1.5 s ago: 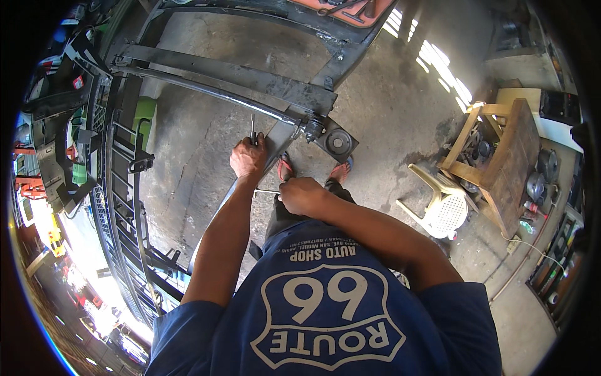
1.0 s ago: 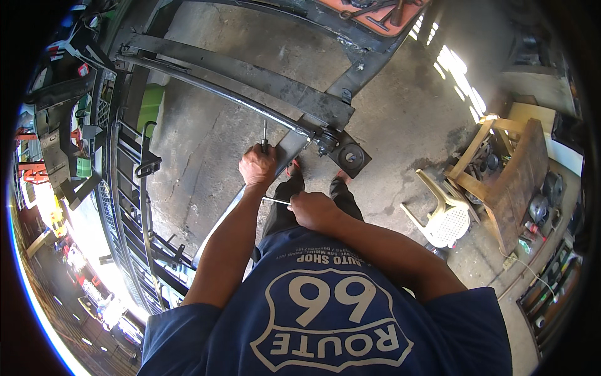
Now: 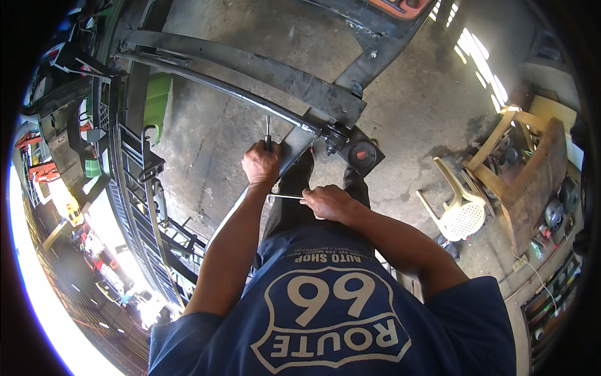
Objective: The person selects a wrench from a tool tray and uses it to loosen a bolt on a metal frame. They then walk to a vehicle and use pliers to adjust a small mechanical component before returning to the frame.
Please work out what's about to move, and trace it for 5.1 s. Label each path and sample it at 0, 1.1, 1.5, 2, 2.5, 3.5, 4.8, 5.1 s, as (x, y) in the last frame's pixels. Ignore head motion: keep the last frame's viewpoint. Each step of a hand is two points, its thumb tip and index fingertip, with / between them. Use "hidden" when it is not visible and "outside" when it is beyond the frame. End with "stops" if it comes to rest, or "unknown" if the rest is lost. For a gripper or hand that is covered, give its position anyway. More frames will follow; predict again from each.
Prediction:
pneumatic die grinder with long bit: (268, 143) (265, 135) (265, 136) (263, 137) (268, 134) (263, 271) (265, 345) (256, 349)
small silver combination wrench: (287, 196) (283, 187) (279, 186) (278, 185) (273, 185) (257, 267) (260, 342) (252, 347)
left hand: (273, 142)/(267, 150) (272, 137)/(264, 141) (271, 137)/(263, 143) (269, 138)/(262, 142) (274, 136)/(267, 137) (261, 283)/(262, 270) (265, 348)/(266, 346) (258, 351)/(257, 349)
right hand: (304, 204)/(311, 199) (297, 193)/(305, 189) (293, 192)/(300, 187) (292, 190)/(302, 185) (285, 193)/(277, 184) (278, 284)/(265, 263) (263, 345)/(267, 341) (256, 351)/(256, 345)

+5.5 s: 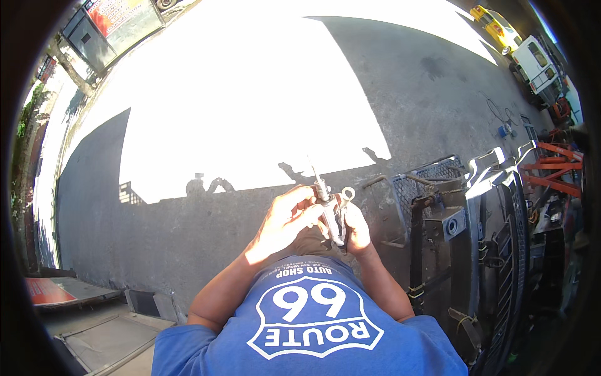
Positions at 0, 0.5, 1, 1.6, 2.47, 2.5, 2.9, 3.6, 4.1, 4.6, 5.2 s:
pneumatic die grinder with long bit: (326, 202) (369, 81) (408, 72) (454, 74) (519, 143) (521, 146) (530, 171) (487, 98) (443, 87) (393, 106) (352, 232)
small silver combination wrench: (344, 203) (379, 89) (417, 89) (475, 96) (525, 142) (528, 144) (534, 164) (493, 92) (450, 76) (360, 95) (210, 158)
left hand: (319, 209)/(324, 200) (367, 76)/(370, 76) (409, 58)/(414, 76) (460, 76)/(455, 81) (517, 139)/(518, 141) (520, 143)/(521, 145) (529, 163)/(530, 171) (488, 96)/(486, 100) (447, 84)/(443, 91) (393, 91)/(387, 110) (344, 254)/(341, 246)
right hand: (352, 213)/(320, 204) (359, 101)/(360, 97) (395, 68)/(409, 80) (472, 93)/(473, 97) (524, 134)/(524, 139) (527, 137)/(527, 143) (536, 161)/(534, 166) (496, 96)/(492, 96) (455, 75)/(448, 76) (386, 82)/(388, 80) (217, 152)/(219, 154)

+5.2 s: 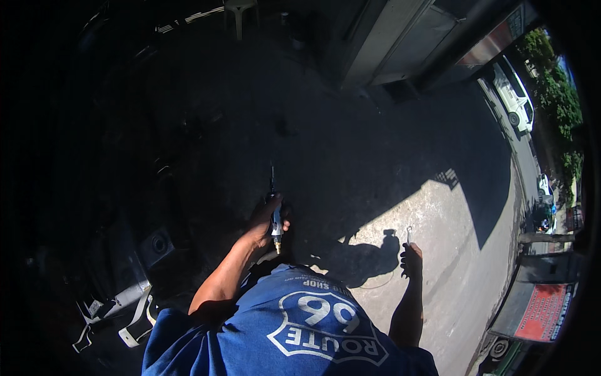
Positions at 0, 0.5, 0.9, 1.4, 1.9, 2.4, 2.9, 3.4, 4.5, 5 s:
pneumatic die grinder with long bit: (276, 218) (259, 85) (230, 31) (201, 9) outside (151, 0) (139, 7) stops
small silver combination wrench: (408, 239) (347, 114) (303, 50) (194, 4) outside (146, 2) (135, 9) stops
left hand: (279, 193)/(282, 202) (268, 76)/(267, 83) (235, 25)/(234, 30) (196, 4)/(201, 11) outside outside/(152, 1) (139, 5)/(141, 7) stops
right hand: (405, 246)/(402, 246) (336, 191)/(336, 195) (309, 53)/(307, 56) outside outside outside outside/(148, 2) (136, 6)/(132, 9) (143, 5)/(141, 9) (138, 9)/(136, 12)

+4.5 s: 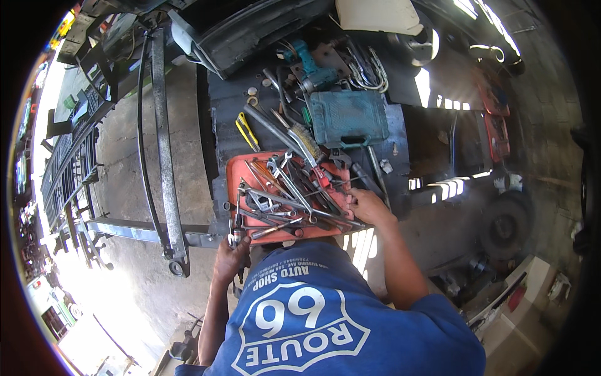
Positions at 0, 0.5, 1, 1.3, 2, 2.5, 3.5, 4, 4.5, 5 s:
pneumatic die grinder with long bit: (237, 238) (236, 241) (236, 242) (236, 240) (238, 241) (235, 242) (206, 257) (193, 289) (189, 297) (174, 301)
small silver combination wrench: (231, 234) (230, 239) (230, 239) (230, 238) (232, 243) (231, 246) (202, 259) (188, 290) (181, 295) (169, 302)
steel slip-joint pliers: hidden hidden hidden hidden hidden hidden (252, 208) (208, 263) (182, 277) (185, 283)
left hand: (248, 239)/(245, 248) (247, 244)/(244, 251) (248, 244)/(244, 250) (247, 242)/(246, 250) (247, 242)/(253, 254) (244, 243)/(250, 250) (214, 259)/(222, 258) (200, 294)/(205, 293) (197, 302)/(195, 291) (185, 307)/(181, 295)
right hand: (349, 207)/(348, 192) (336, 191)/(336, 179) (342, 155)/(340, 149) (348, 90)/(353, 89) (342, 89)/(346, 87) (351, 96)/(357, 93) (259, 221)/(260, 214) (219, 274)/(215, 271) (195, 290)/(195, 286) (194, 296)/(206, 294)

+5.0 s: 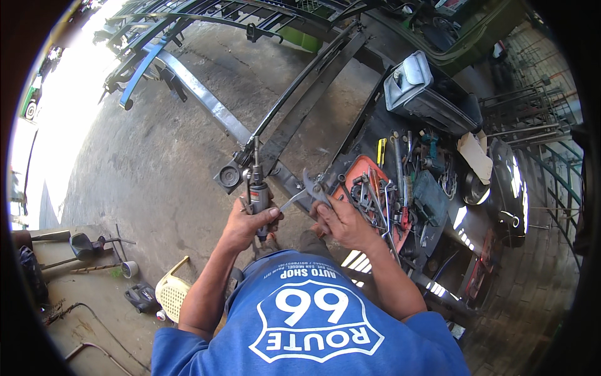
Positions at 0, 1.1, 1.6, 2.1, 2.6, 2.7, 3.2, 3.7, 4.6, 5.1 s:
pneumatic die grinder with long bit: (258, 196) (277, 195) (277, 212) (289, 240) (289, 238) (289, 238) (290, 238) (291, 242) (296, 235) (302, 231)
small silver combination wrench: (248, 191) (266, 190) (268, 203) (277, 232) (275, 236) (275, 235) (276, 237) (281, 236) (283, 232) (288, 230)
steel slip-joint pliers: (314, 192) (331, 183) (325, 200) (303, 241) (301, 241) (301, 241) (311, 236) (315, 237) (319, 237) (322, 233)
left hand: (279, 212)/(271, 198) (296, 209)/(290, 201) (282, 214)/(292, 210) (289, 248)/(294, 254) (287, 249)/(290, 251) (287, 249)/(291, 248) (296, 257)/(295, 243) (303, 265)/(297, 252) (302, 249)/(300, 241) (305, 247)/(305, 238)
right hand: (319, 209)/(314, 219) (327, 201)/(320, 208) (340, 222)/(327, 203) (338, 252)/(311, 226) (336, 254)/(306, 222) (335, 254)/(305, 220) (334, 252)/(309, 225) (337, 250)/(327, 240) (343, 256)/(318, 229) (348, 255)/(324, 233)

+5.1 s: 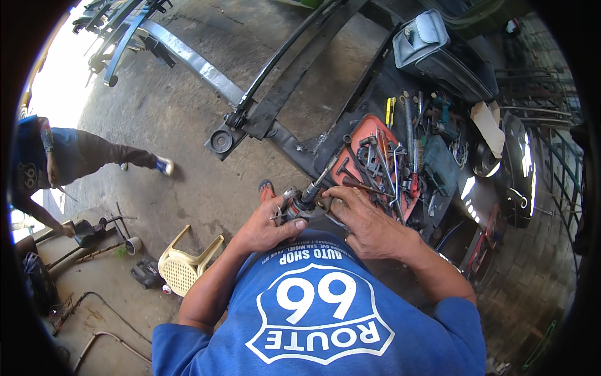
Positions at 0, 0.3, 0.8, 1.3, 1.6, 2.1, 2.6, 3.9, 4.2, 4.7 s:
pneumatic die grinder with long bit: (301, 204) (308, 199) (329, 192) (343, 191) (343, 196) (344, 199) (342, 200) (341, 217) stops
small silver combination wrench: (285, 203) (292, 198) (314, 188) (327, 187) (326, 191) (328, 196) (327, 194) (333, 208) stops
steel slip-joint pliers: (325, 206) (331, 202) (351, 192) (359, 195) (359, 199) (361, 201) (360, 202) (358, 226) stops
left hand: (306, 223)/(306, 211) (312, 219)/(311, 207) (333, 209)/(330, 203) (348, 211)/(348, 197) (348, 216)/(347, 203) (348, 219)/(340, 217) (348, 223)/(344, 208) (351, 239)/(350, 220) stops
right hand: (354, 230)/(327, 206) (357, 227)/(336, 203) (372, 220)/(354, 189) (379, 218)/(363, 183) (380, 221)/(365, 189) (377, 219)/(365, 195) (383, 224)/(367, 202) (377, 242)/(367, 219) stops

